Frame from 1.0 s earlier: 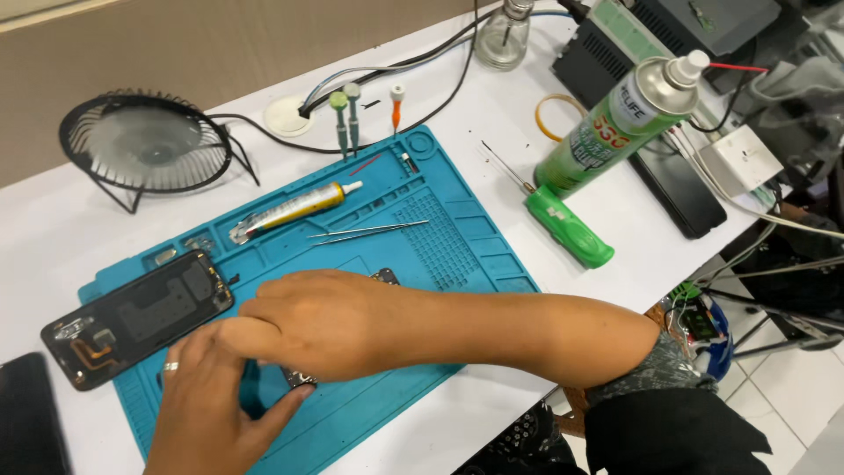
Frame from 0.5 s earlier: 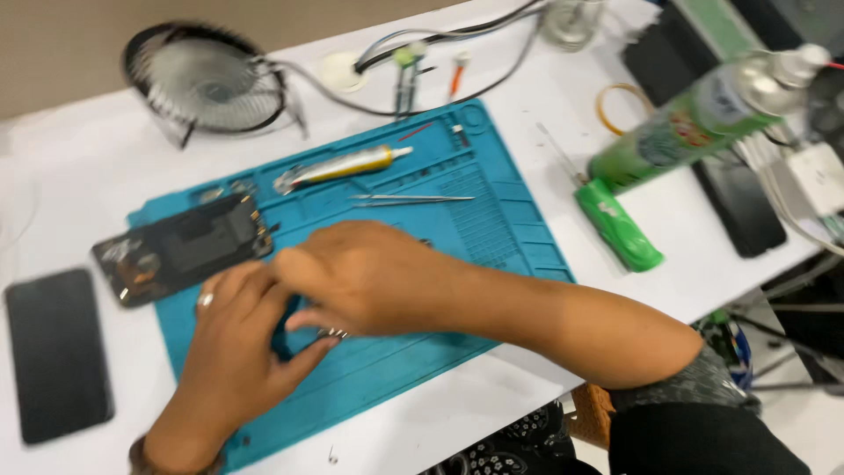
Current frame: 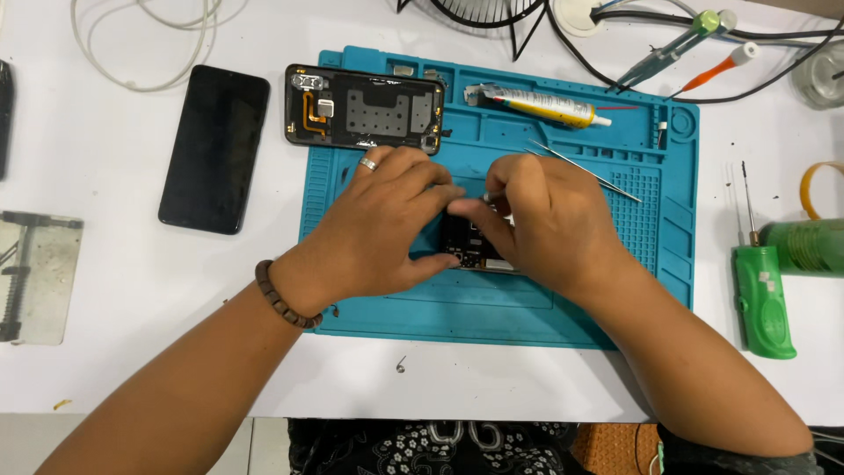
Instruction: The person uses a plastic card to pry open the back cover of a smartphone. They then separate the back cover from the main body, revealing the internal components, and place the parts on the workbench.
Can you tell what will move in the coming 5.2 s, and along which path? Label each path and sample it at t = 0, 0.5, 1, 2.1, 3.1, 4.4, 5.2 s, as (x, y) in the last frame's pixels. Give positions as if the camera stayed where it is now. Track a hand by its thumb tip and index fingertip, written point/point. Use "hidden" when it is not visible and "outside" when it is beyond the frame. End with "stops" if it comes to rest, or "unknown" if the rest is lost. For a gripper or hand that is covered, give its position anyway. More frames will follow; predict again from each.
thin grey pry tool: (485, 198) (492, 207) (487, 198) (485, 208) (479, 217) hidden (520, 211)
left hand: (458, 266)/(455, 205) (454, 259)/(461, 195) (450, 241)/(454, 202) (414, 183)/(416, 183) (418, 174)/(415, 174) (447, 213)/(460, 210) (458, 243)/(454, 236)
right hand: (455, 206)/(503, 187) (502, 213)/(486, 200) (467, 219)/(494, 180) (474, 208)/(497, 187) (477, 217)/(489, 216) (505, 226)/(510, 231) (499, 210)/(521, 206)

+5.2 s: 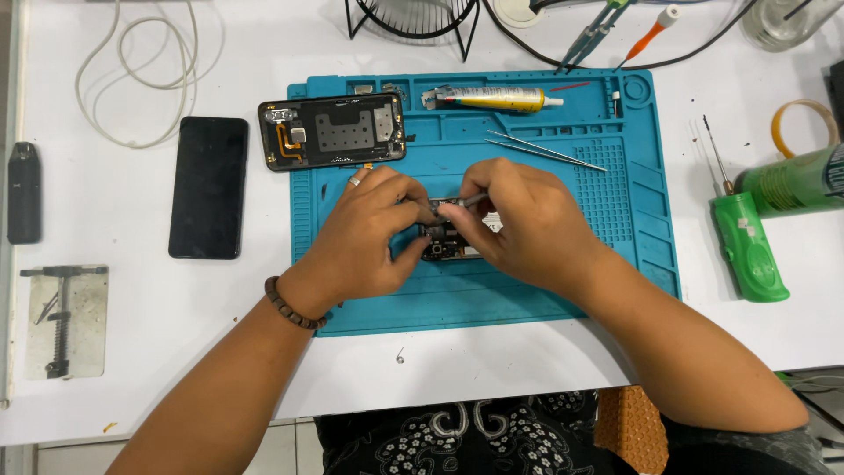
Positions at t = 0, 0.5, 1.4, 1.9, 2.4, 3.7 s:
thin grey pry tool: (470, 201) (466, 224) (466, 251) (471, 251) (468, 235) hidden
left hand: (427, 238)/(421, 233) (403, 195)/(404, 196) (386, 312)/(403, 302) unknown
right hand: (452, 202)/(468, 195) (463, 215)/(472, 206) (435, 233)/(458, 231) (439, 235)/(464, 223) (438, 243)/(472, 231) (479, 262)/(474, 243)

